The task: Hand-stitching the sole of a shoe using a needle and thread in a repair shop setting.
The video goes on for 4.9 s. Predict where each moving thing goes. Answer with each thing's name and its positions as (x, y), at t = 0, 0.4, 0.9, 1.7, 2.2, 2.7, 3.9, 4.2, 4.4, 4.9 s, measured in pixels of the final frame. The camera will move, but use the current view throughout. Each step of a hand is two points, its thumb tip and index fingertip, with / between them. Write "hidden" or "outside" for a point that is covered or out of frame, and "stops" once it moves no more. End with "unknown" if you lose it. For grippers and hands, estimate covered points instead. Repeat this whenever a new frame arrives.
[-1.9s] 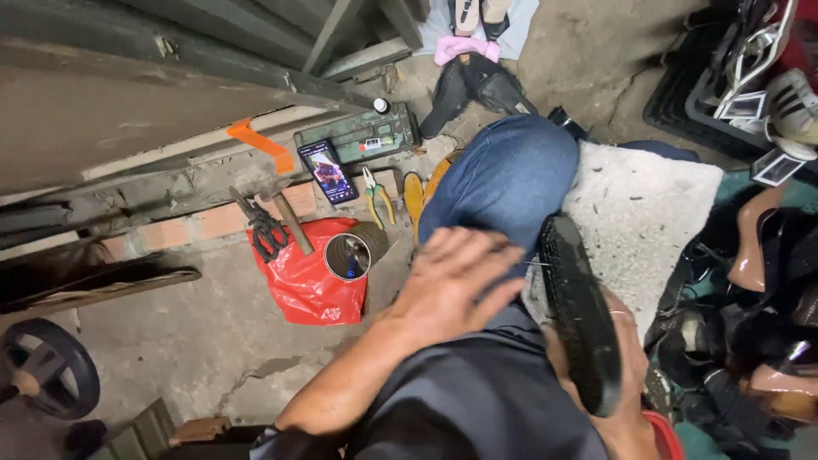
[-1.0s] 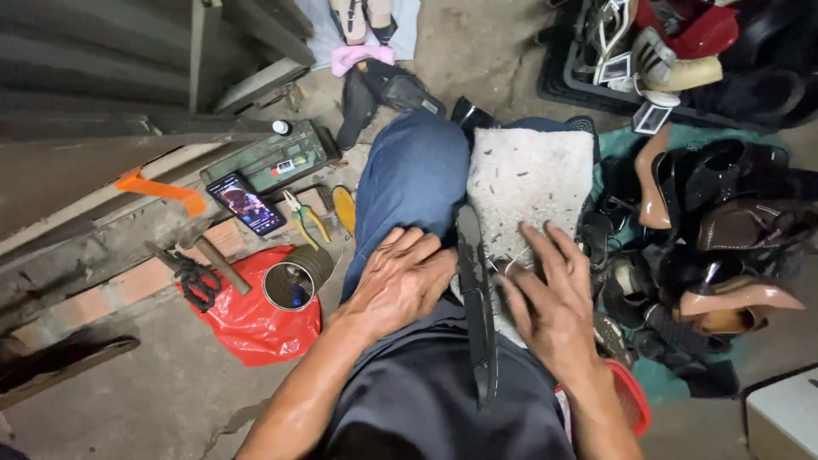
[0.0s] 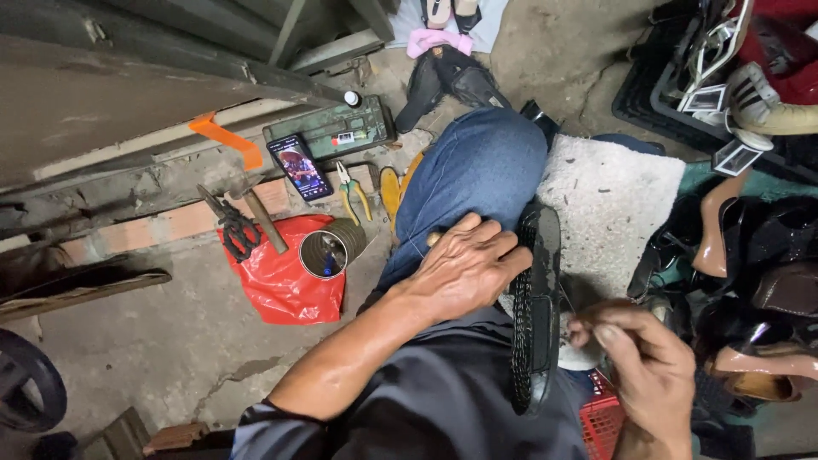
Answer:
stitching awl needle: (436, 239) (435, 238) (433, 237) hidden hidden hidden hidden (531, 291) (516, 287) (525, 278)
white thread: (566, 299) (591, 270) (567, 289) hidden hidden hidden (509, 265) (422, 265) (516, 268) (526, 255)
left hand: (512, 265)/(508, 265) (510, 264)/(507, 262) (506, 264)/(504, 260) (512, 275)/(532, 255) (517, 268)/(517, 261) (525, 286)/(510, 265) (484, 271)/(489, 258) (510, 294)/(515, 285) (512, 296)/(506, 282) (495, 264)/(519, 249)
right hand: (601, 329)/(593, 321) (621, 274)/(638, 256) (587, 326)/(577, 314) (574, 309)/(573, 289) (572, 289)/(579, 262) (572, 304)/(573, 256) (638, 391)/(643, 409) (523, 445)/(580, 308) (530, 438)/(582, 313) (549, 413)/(563, 339)

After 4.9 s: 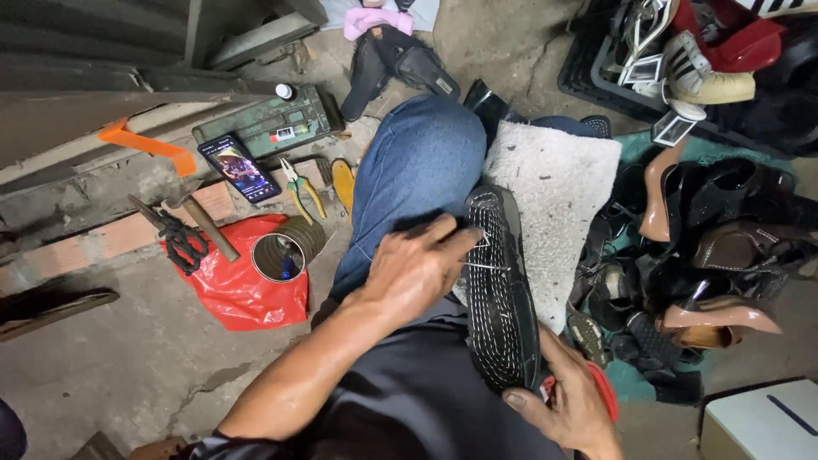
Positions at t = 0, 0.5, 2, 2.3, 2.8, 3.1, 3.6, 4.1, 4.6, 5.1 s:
black sandal with stitched sole: (500, 291) (494, 290) (498, 280) (505, 283) (503, 287) (561, 276) (572, 249) (591, 247) stops
stitching awl needle: (476, 266) (374, 297) hidden (485, 281) (489, 283) (365, 232) (242, 181) hidden hidden hidden
white thread: (481, 240) (428, 251) (381, 241) (383, 241) (384, 243) (444, 232) (414, 234) stops
left hand: (446, 254)/(468, 237) (380, 307)/(385, 298) (449, 274)/(474, 238) (457, 275)/(482, 242) (461, 271)/(481, 241) (386, 212)/(387, 189) (267, 196)/(238, 186) (268, 169)/(217, 174) stops
right hand: (508, 396)/(519, 321) (497, 409)/(511, 317) (622, 362)/(602, 332) (515, 408)/(548, 294) (493, 414)/(527, 315) (585, 372)/(589, 347) (608, 277)/(614, 258) (634, 267)/(624, 264) (631, 262)/(612, 260) (632, 264)/(620, 257)

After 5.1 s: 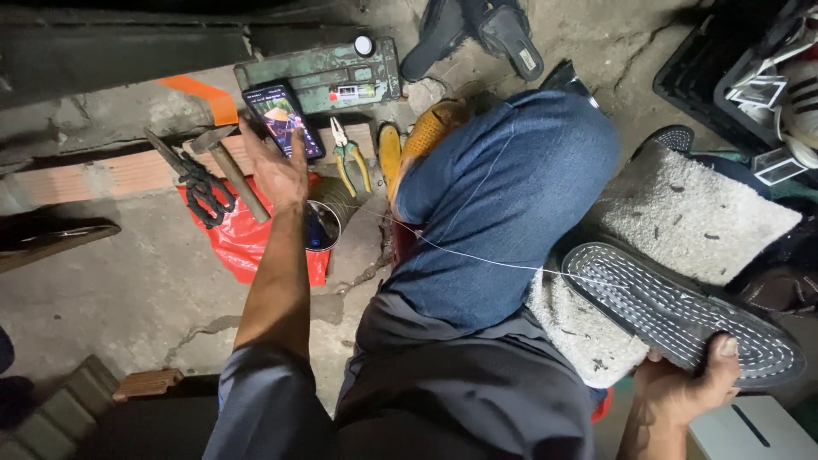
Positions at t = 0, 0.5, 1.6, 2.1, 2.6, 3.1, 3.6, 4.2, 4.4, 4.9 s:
black sandal with stitched sole: (681, 313) (678, 311) (571, 361) (555, 350) (558, 348) (556, 344) (625, 358) (675, 334) (663, 338) (663, 337)
stitching awl needle: hidden (293, 177) (555, 327) (539, 322) (539, 321) (555, 333) (586, 342) (578, 317) (615, 327) (612, 319)
white thread: (486, 261) (486, 261) (451, 249) (439, 244) (440, 243) (444, 245) (450, 257) (556, 275) (460, 291) (479, 279)
left hand: (299, 133)/(240, 122) (300, 181)/(273, 164) (538, 319)/(555, 306) (519, 317)/(539, 297) (514, 313)/(522, 302) (531, 320)/(528, 313) (560, 332)/(574, 320) (535, 318)/(569, 287) (552, 349)/(603, 327) (558, 342)/(616, 322)
right hand: (724, 342)/(708, 330) (722, 344)/(718, 328) (658, 400)/(627, 392) (578, 354)/(581, 340) outside/(598, 349) outside/(573, 360) (580, 414)/(611, 380) (689, 384)/(679, 362) (676, 376)/(678, 360) (673, 371)/(676, 360)

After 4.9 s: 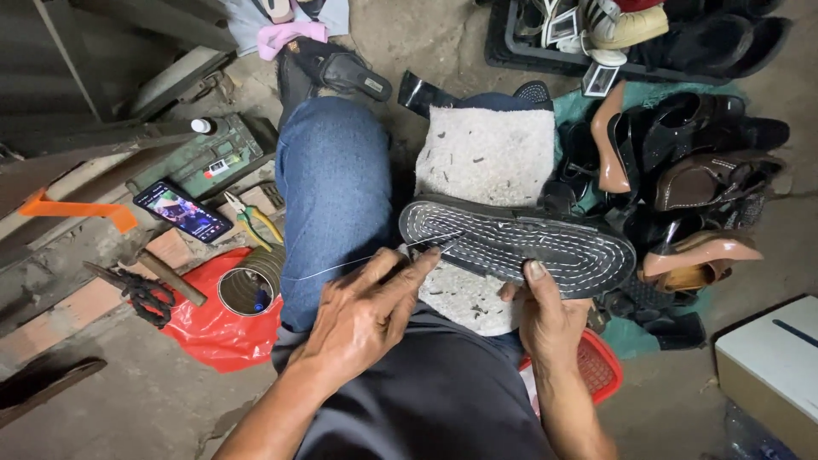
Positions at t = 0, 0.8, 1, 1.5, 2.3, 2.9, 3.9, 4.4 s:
black sandal with stitched sole: (516, 245) (504, 268) (502, 279) (486, 280) (424, 300) (423, 299) (426, 294) (434, 294)
stitching awl needle: (437, 250) hidden hidden hidden hidden hidden hidden (369, 266)
white thread: (332, 268) (371, 249) (405, 242) (301, 281) (493, 254) (456, 282) (411, 269) (388, 262)
left hand: (408, 289)/(434, 251) (393, 291)/(428, 252) (397, 281)/(431, 253) (416, 271)/(444, 244) (383, 281)/(390, 265) (387, 276)/(388, 268) (395, 277)/(386, 268) (389, 288)/(322, 274)
right hand: (536, 269)/(536, 259) (507, 302)/(513, 284) (493, 313)/(525, 281) (485, 306)/(496, 282) (524, 290)/(533, 295) (485, 321)/(476, 315) (472, 289)/(440, 247) (469, 280)/(440, 245)

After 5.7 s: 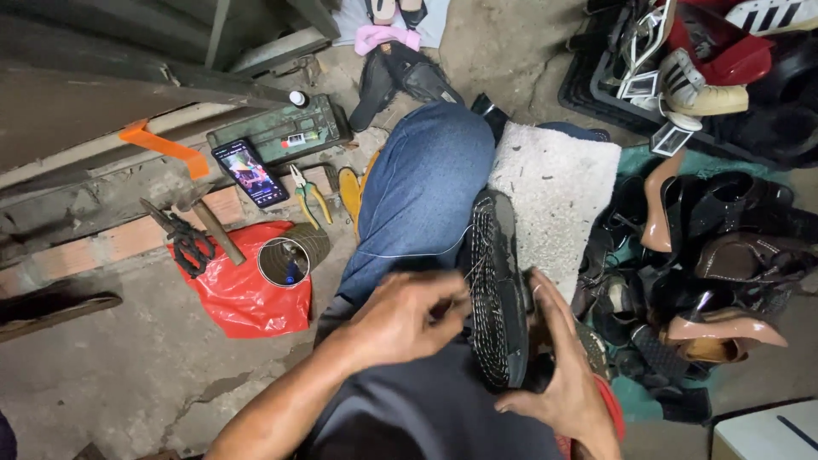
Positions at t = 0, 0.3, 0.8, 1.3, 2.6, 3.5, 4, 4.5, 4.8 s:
black sandal with stitched sole: (497, 289) (496, 291) (498, 291) (508, 290) (503, 287) (504, 292) (508, 286) (502, 289) (530, 282)
white thread: (415, 254) (374, 253) (373, 253) (376, 254) (474, 252) (385, 257) (383, 251) (379, 253) (371, 254)
left hand: (458, 315)/(458, 308) (472, 277)/(453, 280) (456, 271)/(468, 259) (465, 293)/(468, 281) (459, 273)/(467, 237) (466, 286)/(488, 262) (464, 277)/(486, 255) (462, 279)/(481, 257) (467, 276)/(492, 249)
right hand: (482, 416)/(532, 282) (489, 414)/(533, 302) (500, 412)/(516, 324) (512, 406)/(525, 323) (535, 283)/(528, 254) (600, 345)/(582, 343) (523, 399)/(559, 298) (496, 409)/(529, 323) (544, 374)/(559, 319)

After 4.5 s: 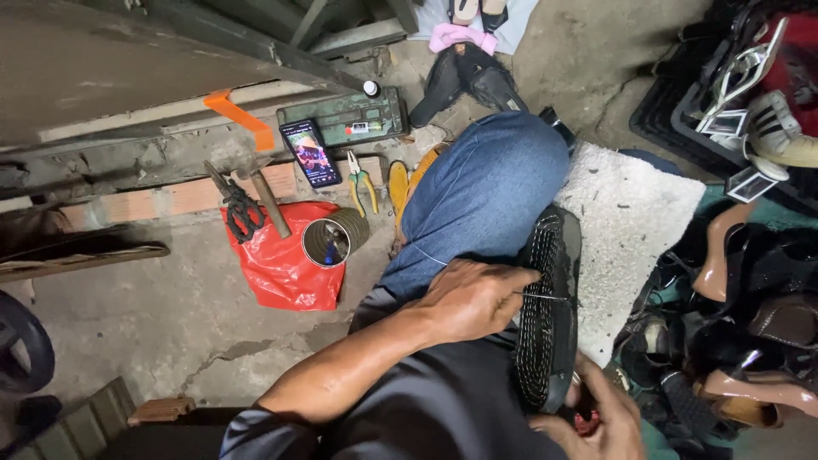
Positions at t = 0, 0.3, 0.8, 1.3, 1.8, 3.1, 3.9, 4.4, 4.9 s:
black sandal with stitched sole: (548, 310) (577, 308) (632, 294) (636, 301) (641, 301) (604, 298) (592, 293) (591, 299) (593, 302)
stitching awl needle: (539, 296) (550, 286) (570, 264) (594, 281) (599, 279) hidden hidden hidden hidden
white thread: (429, 256) (425, 256) (462, 257) (486, 257) (488, 253) (416, 263) (413, 258) (411, 246) (416, 250)
left hand: (512, 295)/(533, 275) (520, 293)/(549, 270) (527, 292)/(563, 270) (552, 299)/(588, 291) (550, 297)/(589, 290) (532, 283)/(576, 259) (536, 268)/(524, 256) (529, 264)/(529, 259) (532, 265)/(530, 260)
right hand: (523, 431)/(568, 349) (582, 404)/(604, 351) (654, 330)/(668, 329) (657, 339)/(660, 338) (667, 338)/(667, 335) (589, 338)/(635, 311) (641, 356)/(657, 314) (603, 344)/(618, 299) (620, 350)/(626, 313)

